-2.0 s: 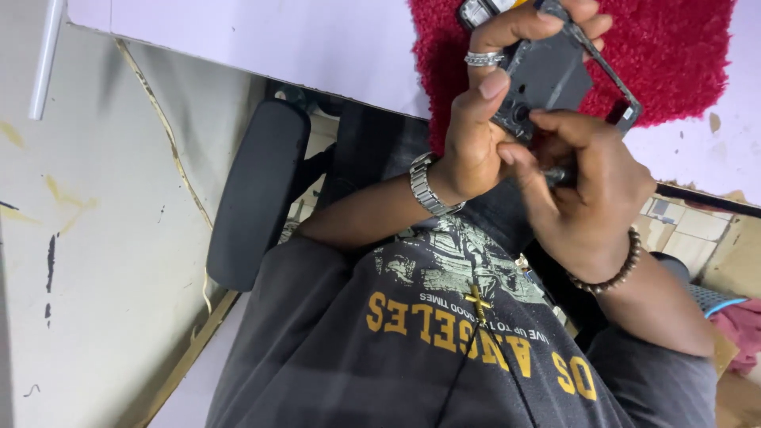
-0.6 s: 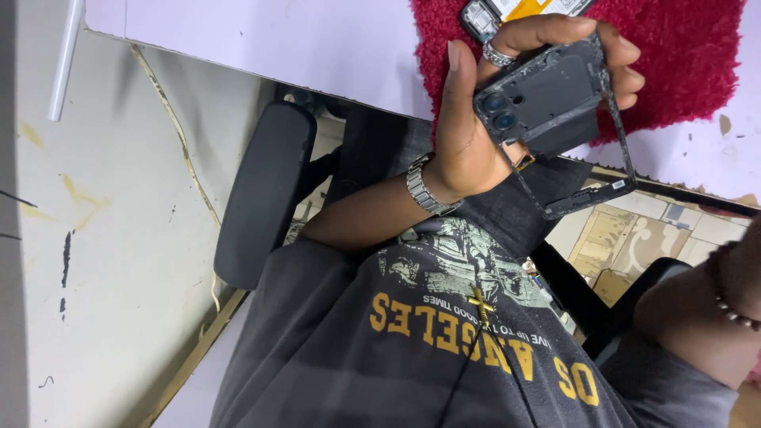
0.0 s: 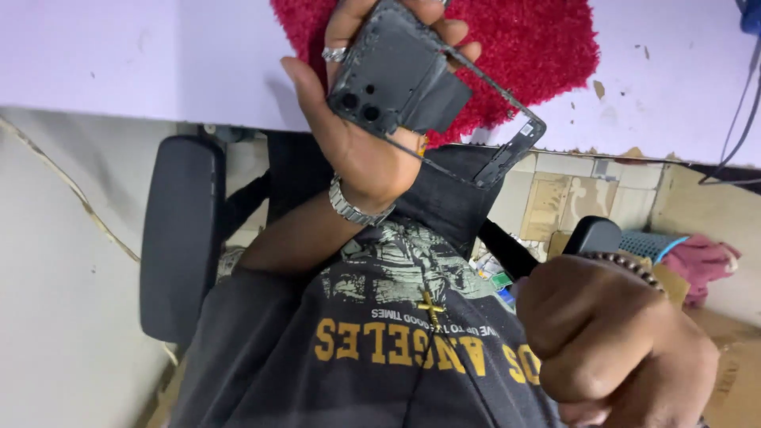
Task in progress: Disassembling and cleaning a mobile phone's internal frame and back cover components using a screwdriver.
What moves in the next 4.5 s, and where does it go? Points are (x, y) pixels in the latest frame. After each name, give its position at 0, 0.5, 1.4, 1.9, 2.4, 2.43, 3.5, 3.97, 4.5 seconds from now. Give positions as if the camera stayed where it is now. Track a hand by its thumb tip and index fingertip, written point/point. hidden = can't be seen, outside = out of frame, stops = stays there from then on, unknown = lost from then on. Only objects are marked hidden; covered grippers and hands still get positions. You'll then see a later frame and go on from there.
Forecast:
black plastic phone frame: (436, 97) (434, 99) (470, 194) (459, 191) (458, 171) (457, 169) (455, 158) (453, 158) (458, 165)
small black screwdriver: hidden hidden (577, 159) (559, 157) (543, 146) (540, 146) (533, 129) (527, 134) (517, 141)
left hand: (280, 77)/(374, 6) (276, 65)/(337, 10) (474, 168)/(493, 140) (499, 164)/(523, 131) (487, 119)/(512, 97) (485, 110)/(514, 93) (466, 99)/(488, 81) (471, 102)/(492, 86) (475, 115)/(491, 100)
right hand: (551, 412)/(638, 391) (556, 270)/(552, 250) (539, 159)/(522, 164) (527, 161)/(513, 164) (507, 146)/(509, 153) (504, 148)/(507, 154) (525, 138)/(538, 105) (533, 144)/(525, 123) (523, 146)/(516, 131)

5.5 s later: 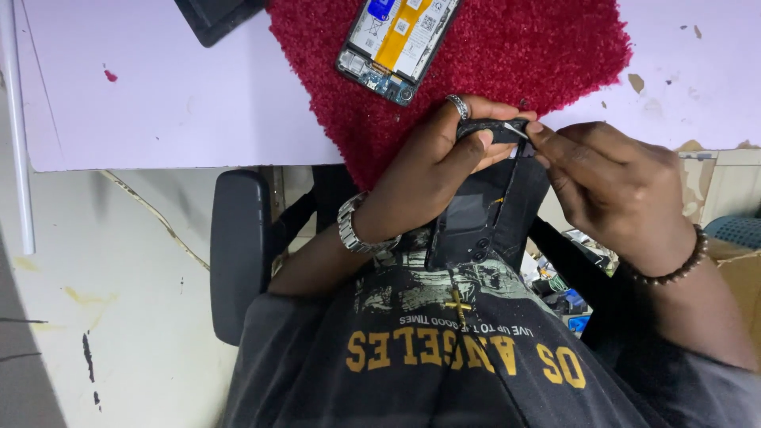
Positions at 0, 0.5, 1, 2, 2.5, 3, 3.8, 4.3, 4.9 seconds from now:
small black screwdriver: (541, 145) (529, 143) (580, 135) (567, 133) (614, 106) (531, 171) (633, 158) (692, 101) (514, 165)
left hand: (492, 136)/(516, 114) (494, 136)/(517, 115) (491, 129)/(516, 106) (494, 136)/(512, 107) (492, 128)/(513, 101) (494, 130)/(510, 86) (489, 128)/(507, 88) (490, 124)/(511, 94) (489, 126)/(506, 87)
right hand: (544, 152)/(535, 133) (540, 148)/(522, 129) (557, 146)/(567, 118) (514, 124)/(526, 119) (545, 98)/(537, 88) (511, 119)/(508, 115) (576, 133)/(574, 128) (599, 79)/(647, 70) (509, 116)/(519, 103)

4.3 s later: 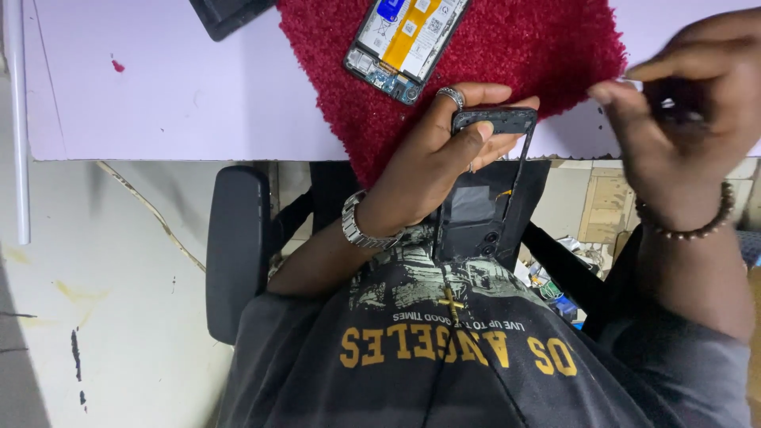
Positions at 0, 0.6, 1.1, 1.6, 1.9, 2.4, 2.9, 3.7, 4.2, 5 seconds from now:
small black screwdriver: (678, 111) (511, 168) (528, 171) (566, 161) (592, 137) (517, 165) (627, 164) (669, 94) (706, 51) (646, 61)
right hand: (592, 88)/(636, 81) (507, 121)/(516, 108) (521, 124)/(527, 121) (533, 126)/(540, 123) (544, 125)/(548, 92) (524, 113)/(524, 117) (618, 122)/(598, 127) (633, 48)/(636, 63) (684, 19)/(698, 62) (634, 74)/(646, 55)

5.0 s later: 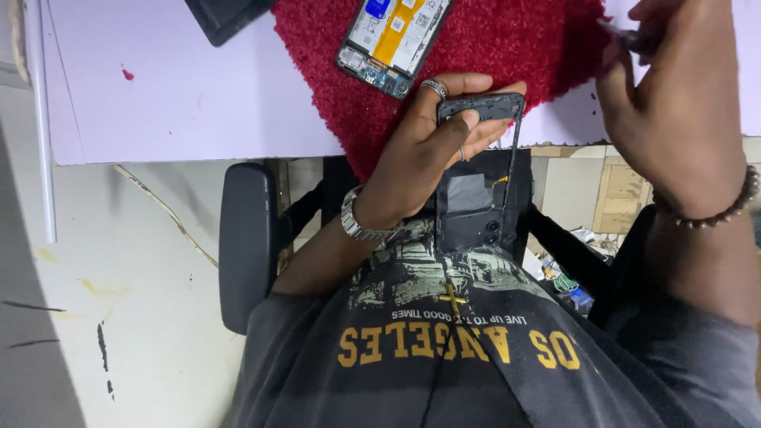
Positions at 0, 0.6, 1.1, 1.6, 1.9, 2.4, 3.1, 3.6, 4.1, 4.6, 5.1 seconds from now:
small black screwdriver: (636, 42) (567, 107) (550, 114) (568, 103) (577, 102) (562, 108) (544, 110) (538, 116) (555, 114) (571, 117) (547, 143)
right hand: (624, 55)/(635, 35) (573, 112)/(559, 79) (555, 116)/(539, 95) (577, 89)/(556, 86) (586, 105)/(568, 89) (581, 107)/(552, 94) (563, 102)/(535, 94) (549, 104)/(525, 102) (557, 112)/(543, 98) (563, 129)/(567, 92) (513, 117)/(516, 102)

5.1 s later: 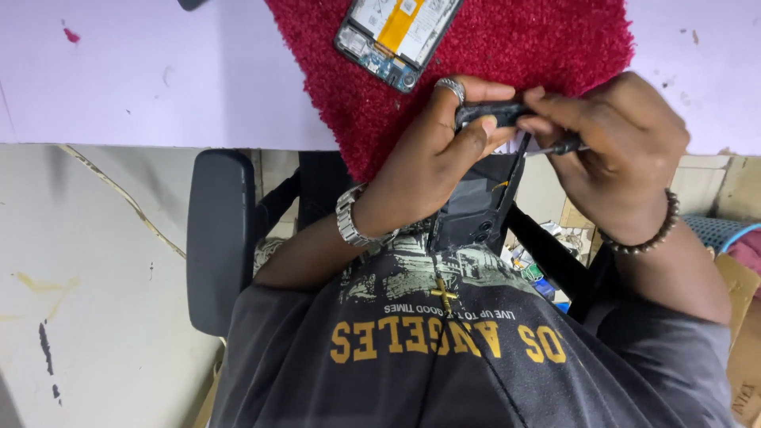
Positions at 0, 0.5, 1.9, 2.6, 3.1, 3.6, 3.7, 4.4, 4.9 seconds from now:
small black screwdriver: (564, 147) (570, 154) (572, 117) (557, 111) (553, 109) (549, 109) (548, 111) (557, 123) (498, 161)
right hand: (530, 117)/(534, 100) (560, 114)/(553, 128) (561, 121)/(567, 102) (547, 109)/(563, 105) (544, 112)/(554, 97) (551, 100)/(554, 98) (553, 102)/(552, 101) (544, 116)/(548, 100) (523, 102)/(521, 106)

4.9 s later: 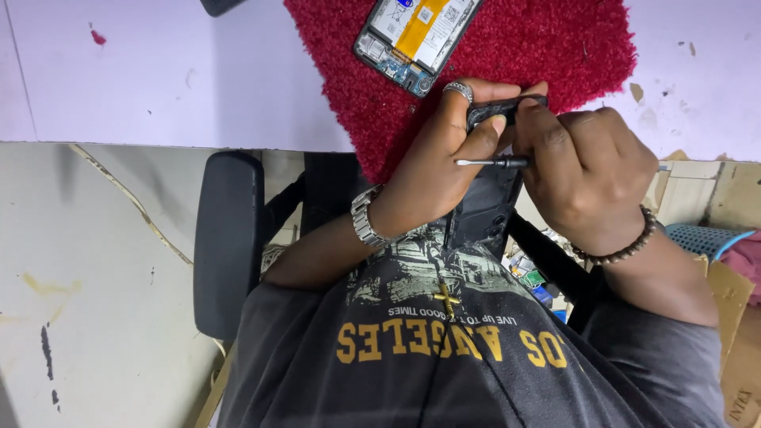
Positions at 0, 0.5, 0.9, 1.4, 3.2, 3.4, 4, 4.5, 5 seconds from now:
black plastic phone frame: (491, 170) (491, 178) (489, 176) (497, 171) (499, 175) (502, 174) (497, 172) (497, 168) (504, 182)
small black screwdriver: (511, 162) (523, 162) (583, 121) (596, 111) hidden (584, 118) (563, 113) (550, 115) (535, 120)
right hand: (536, 104)/(534, 108) (533, 103)/(540, 121) (547, 110)/(540, 113) (528, 109)/(541, 84) (650, 60)/(627, 90) (600, 95)/(579, 50) (585, 117)/(561, 76) (563, 121)/(541, 105) (570, 126)/(530, 120)

